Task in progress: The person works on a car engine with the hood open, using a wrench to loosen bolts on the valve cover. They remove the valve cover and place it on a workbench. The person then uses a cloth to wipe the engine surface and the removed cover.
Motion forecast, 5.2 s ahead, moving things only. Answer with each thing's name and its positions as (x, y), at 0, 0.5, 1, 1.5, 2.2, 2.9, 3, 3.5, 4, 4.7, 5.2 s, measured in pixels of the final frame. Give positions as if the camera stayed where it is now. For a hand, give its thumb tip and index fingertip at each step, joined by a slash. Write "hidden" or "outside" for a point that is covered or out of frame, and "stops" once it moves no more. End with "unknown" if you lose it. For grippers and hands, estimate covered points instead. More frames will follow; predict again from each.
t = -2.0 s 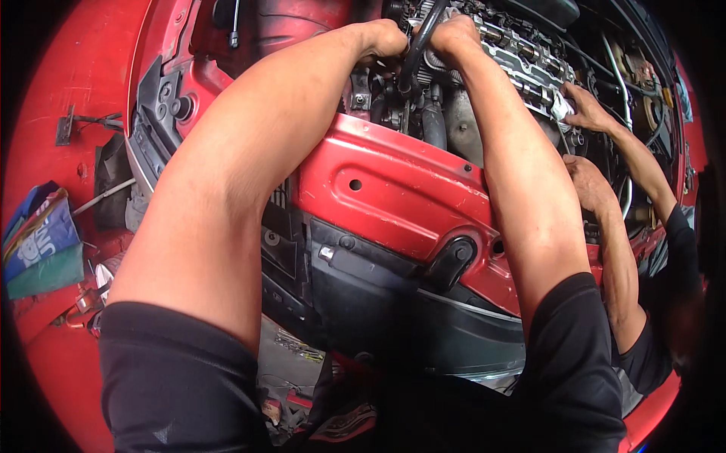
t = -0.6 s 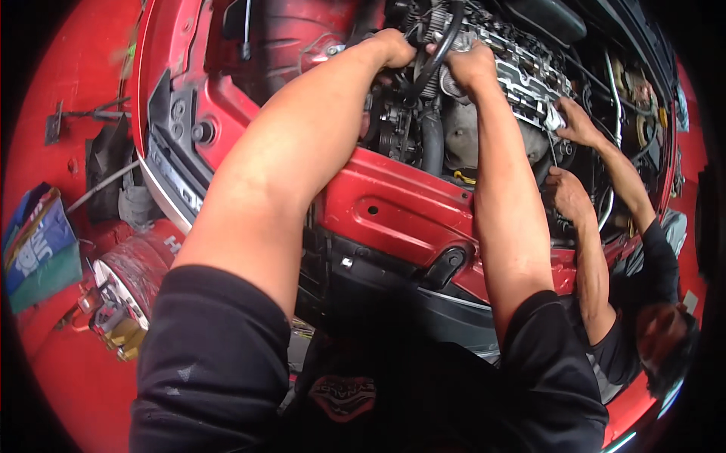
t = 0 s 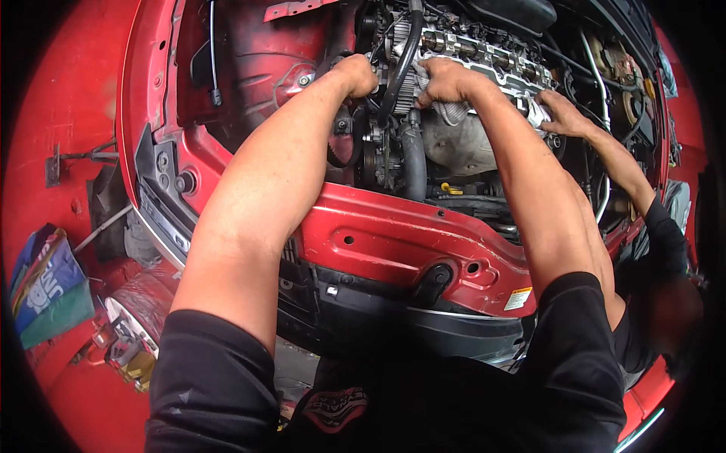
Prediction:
grey-white striped rag: (442, 100) (433, 85) (429, 79) (424, 69) (432, 78) (492, 160) (491, 165) (481, 153) (498, 158) (422, 121) (480, 111)
left hand: (370, 81)/(361, 84) (372, 86)/(364, 85) (373, 76)/(349, 71) (350, 81)/(327, 66) (428, 57)/(431, 47) (425, 74)/(425, 71) (424, 72)/(425, 69) (421, 74)/(420, 68) (492, 103)/(487, 93) (254, 323)/(247, 322) (372, 393)/(375, 399)
right hand: (422, 106)/(417, 77) (419, 104)/(421, 68) (426, 111)/(429, 94) (412, 100)/(424, 82) (414, 102)/(422, 90) (494, 146)/(499, 133) (487, 150)/(493, 138) (477, 145)/(489, 141) (503, 122)/(500, 113) (400, 100)/(405, 38) (432, 71)/(445, 69)

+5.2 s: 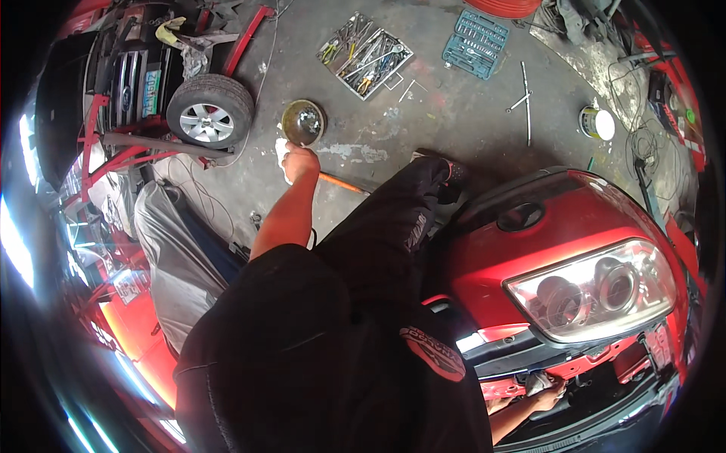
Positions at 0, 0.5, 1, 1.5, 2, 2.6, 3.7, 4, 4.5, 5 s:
grey-white striped rag: (539, 383) (538, 381) (505, 438) (448, 393) (481, 386) (487, 386) (559, 353) (557, 335) (562, 335) (565, 335)
long blue-handled screwdriver: (529, 397) (529, 397) (529, 397) (529, 397) (529, 397) (529, 397) (572, 394) (573, 381) (563, 377) (552, 369)
left hand: (303, 149)/(289, 147) (390, 171)/(387, 165) (446, 173)/(453, 163) (503, 362)/(509, 364) (512, 350)/(513, 348) (579, 342)/(576, 340) (566, 446)/(568, 444) (557, 436)/(558, 433) (542, 439)/(545, 432) (537, 428)/(541, 416)
right hand: (566, 382)/(560, 380) (561, 378)/(553, 385) (517, 449)/(525, 438) (461, 402)/(463, 400) (491, 395)/(488, 394) (487, 401)/(491, 394) (559, 361)/(554, 356) (554, 348)/(552, 338) (561, 344)/(563, 338) (564, 345)/(565, 335)

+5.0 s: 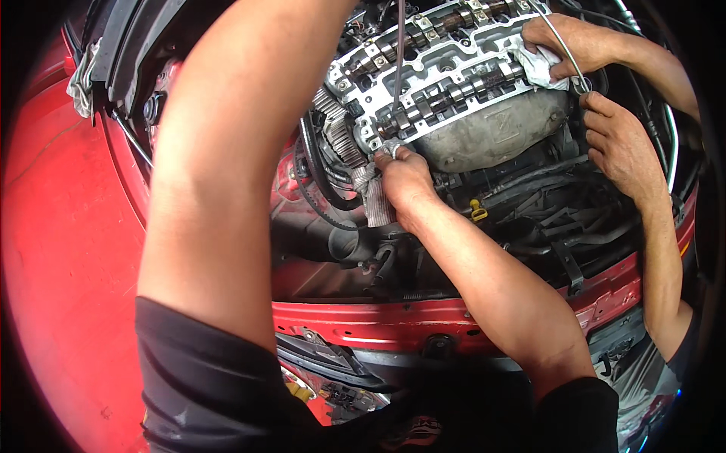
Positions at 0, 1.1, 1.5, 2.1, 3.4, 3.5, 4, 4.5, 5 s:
grey-white striped rag: (374, 185) (366, 187) (365, 186) (367, 186) (379, 179) (376, 179) (387, 179) (403, 92) (417, 130)
long blue-handled screwdriver: (402, 23) (414, 36) (421, 37) (406, 39) (383, 107) (359, 128) (231, 261) (149, 386) (201, 367)
right hand: (376, 153)/(374, 151) (369, 159)/(377, 150) (369, 162)/(374, 148) (369, 165)/(376, 147) (373, 172)/(374, 147) (376, 172)/(380, 148) (361, 177)/(389, 148) (348, 133)/(359, 94) (371, 122)/(399, 92)

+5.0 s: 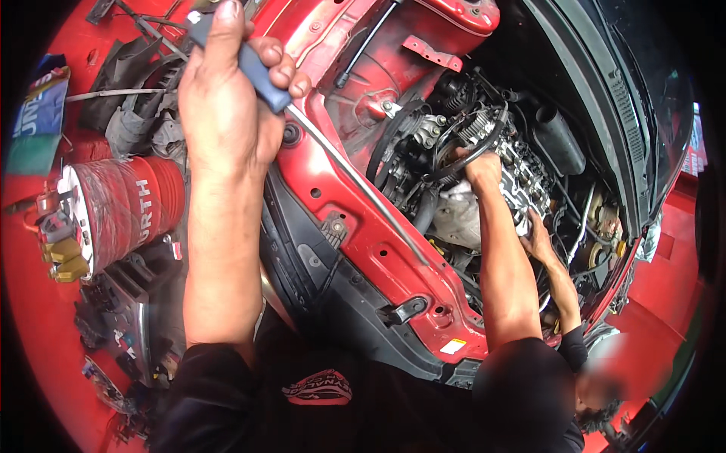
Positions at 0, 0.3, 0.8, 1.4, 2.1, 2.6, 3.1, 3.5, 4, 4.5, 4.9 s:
grey-white striped rag: (458, 183) (456, 178) (450, 198) (467, 179) (454, 204) (459, 201) (467, 210) (499, 218) (528, 243) (550, 273) (556, 341)
camshaft with toothed sprocket: (513, 195) (513, 195) (513, 195) (513, 195) (513, 195) (496, 187) (503, 212) (491, 238) (507, 262) (550, 279) (576, 359)
long blue-handled screwdriver: (318, 136) (313, 128) (355, 167) (381, 311) (396, 324) (396, 324) (396, 324) (396, 324) (396, 324) (396, 324) hidden
left hand: (219, 5)/(252, 26) (245, 18)/(273, 38) (305, 51)/(329, 77) (344, 260)/(342, 285) (440, 149)/(434, 145) (449, 136)/(443, 139) (463, 137)/(447, 154) (507, 189)/(518, 177) (543, 236)/(532, 248) (538, 299)/(529, 261) (522, 367)/(519, 262)
right hand: (454, 154)/(472, 161) (459, 162)/(476, 167) (449, 159)/(466, 168) (476, 180)/(484, 171) (506, 225)/(497, 206) (527, 216)/(512, 196) (535, 229)/(527, 211) (551, 252)/(539, 228) (559, 273)/(554, 248) (592, 314)/(583, 262) (600, 383)/(586, 327)

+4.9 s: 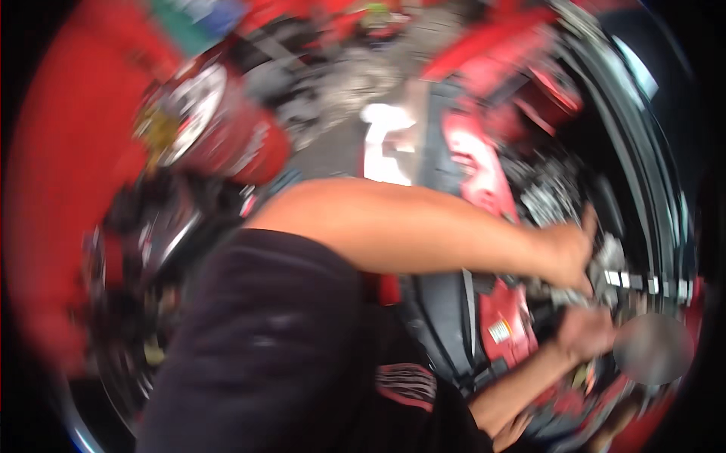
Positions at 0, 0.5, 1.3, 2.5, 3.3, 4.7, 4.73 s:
grey-white striped rag: (601, 272) (385, 227) (256, 256) (162, 230) (148, 227) (109, 217) (109, 215)
camshaft with toothed sprocket: (618, 279) (312, 250) (222, 264) (138, 231) stops
left hand: (576, 300)/(574, 205) (386, 252)/(328, 190) (256, 263)/(239, 252) (156, 230)/(167, 239) (142, 225)/(147, 220) (108, 216)/(110, 215) (108, 213)/(110, 213)
right hand: (640, 324)/(621, 270) (469, 208)/(423, 174) (252, 232)/(248, 236) (132, 226)/(140, 232) (140, 236)/(142, 229) (97, 229)/(100, 207) (96, 228)/(99, 204)

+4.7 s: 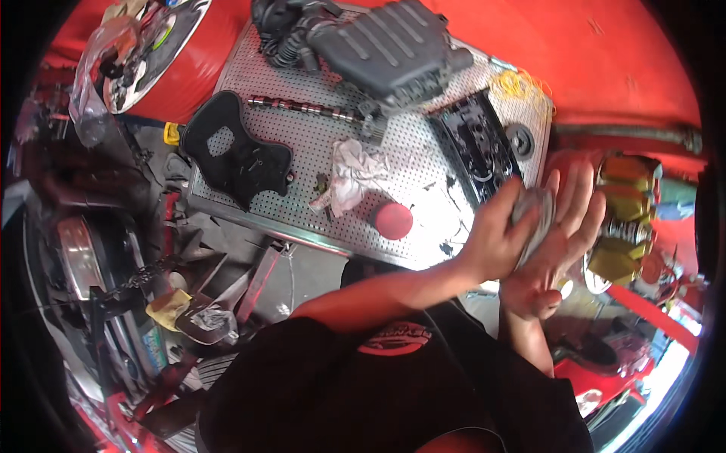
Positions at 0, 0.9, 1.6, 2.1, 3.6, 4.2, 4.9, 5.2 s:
grey-white striped rag: (532, 220) (543, 302) (390, 383) (525, 388) (508, 446) (534, 449) (542, 441) (546, 439)
long blue-handled screwdriver: hidden hidden hidden outside outside (524, 352) hidden hidden
left hand: (537, 209)/(527, 196) (545, 299)/(545, 290) (424, 88)/(426, 65) (521, 384)/(531, 378) (555, 440)/(554, 442) (519, 339)/(520, 341) (521, 304)/(519, 303) (559, 340)/(558, 340)
right hand: (554, 311)/(599, 196) (555, 306)/(547, 285) (397, 375)/(390, 378) (520, 406)/(521, 384) outside/(504, 449) (536, 446)/(534, 447) (542, 439)/(540, 444) (544, 436)/(543, 441)

